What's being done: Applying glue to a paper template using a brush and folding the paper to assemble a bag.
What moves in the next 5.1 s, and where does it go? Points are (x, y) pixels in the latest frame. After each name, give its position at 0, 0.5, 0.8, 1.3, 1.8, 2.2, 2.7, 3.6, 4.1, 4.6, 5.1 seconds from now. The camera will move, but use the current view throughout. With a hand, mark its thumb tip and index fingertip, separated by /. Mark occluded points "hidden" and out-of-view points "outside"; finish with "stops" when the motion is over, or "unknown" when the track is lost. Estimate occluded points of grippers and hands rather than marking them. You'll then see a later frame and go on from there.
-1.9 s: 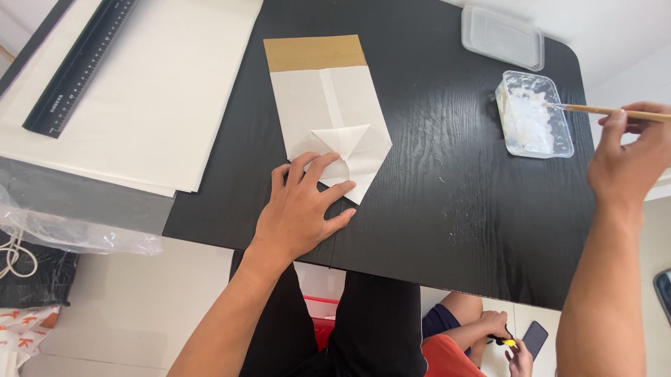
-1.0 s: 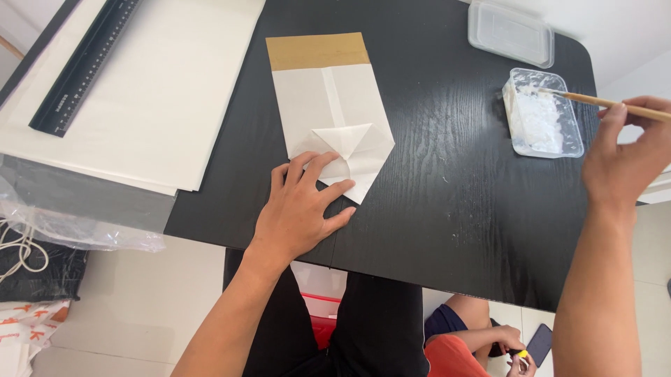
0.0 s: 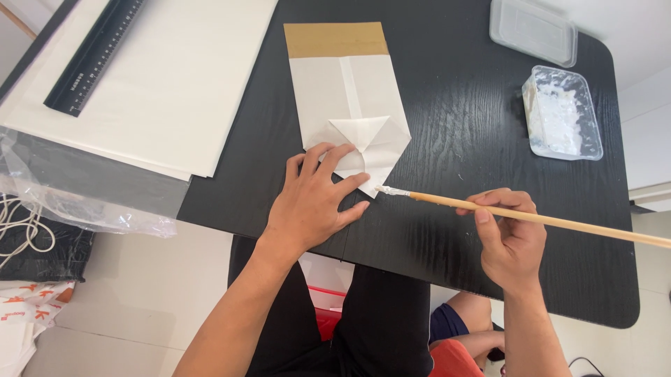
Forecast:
long wooden-handled glue brush: (526, 217) (527, 216) (527, 220) (519, 223) (512, 230) (513, 221) (484, 201) (484, 209) (482, 215) (532, 229) (559, 239)
left hand: (365, 202)/(362, 180) (365, 203)/(363, 179) (362, 199)/(359, 172) (358, 193)/(353, 160) (358, 193)/(351, 161) (357, 192)/(350, 159) (350, 190)/(343, 151) (349, 191)/(342, 152) (349, 190)/(342, 152) (351, 190)/(345, 156) (358, 198)/(358, 166)
right hand: (479, 208)/(481, 204) (476, 205)/(476, 203) (477, 208)/(477, 205) (462, 208)/(462, 204) (458, 216)/(454, 210) (461, 207)/(461, 203) (441, 186)/(439, 189) (438, 192)/(437, 190) (436, 202)/(434, 199) (496, 213)/(491, 201) (518, 218)/(513, 211)

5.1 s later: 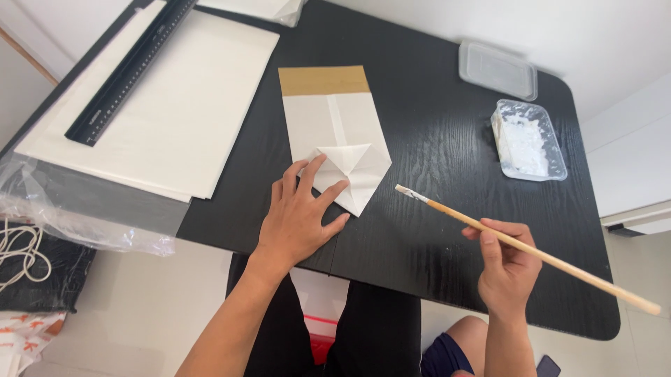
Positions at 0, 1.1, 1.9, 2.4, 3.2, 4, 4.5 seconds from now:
long wooden-handled glue brush: (524, 247) (496, 229) (493, 229) (495, 229) (500, 215) (494, 217) (487, 217)
left hand: (345, 215)/(344, 186) (349, 217)/(348, 198) (349, 217)/(348, 197) (350, 217)/(348, 198) (349, 216)/(349, 196) (350, 216)/(348, 197) (338, 215)/(343, 183)
right hand: (488, 229)/(483, 223) (447, 215)/(449, 216) (439, 213)/(442, 212) (439, 212)/(441, 209) (453, 202)/(457, 206) (437, 202)/(439, 204) (443, 205)/(445, 204)

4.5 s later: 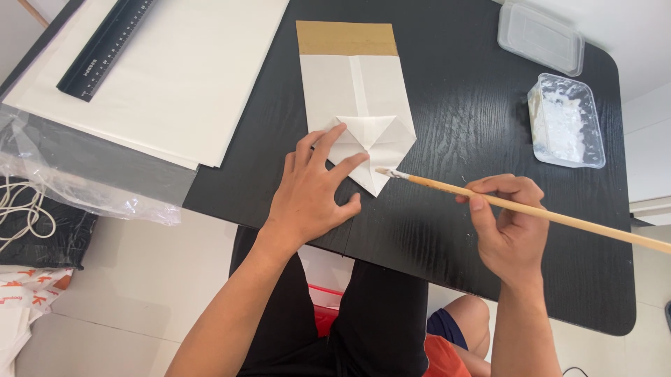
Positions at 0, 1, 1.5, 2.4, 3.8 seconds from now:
long wooden-handled glue brush: (526, 209) (504, 213) (489, 210) (488, 212) (491, 222)
left hand: (356, 195)/(362, 160) (328, 171)/(340, 156) (333, 167)/(334, 159) (334, 166)/(335, 160) (326, 165)/(333, 159)
right hand: (476, 193)/(478, 191) (437, 194)/(439, 193) (428, 191)/(428, 189) (427, 191)/(429, 189) (427, 200)/(428, 198)

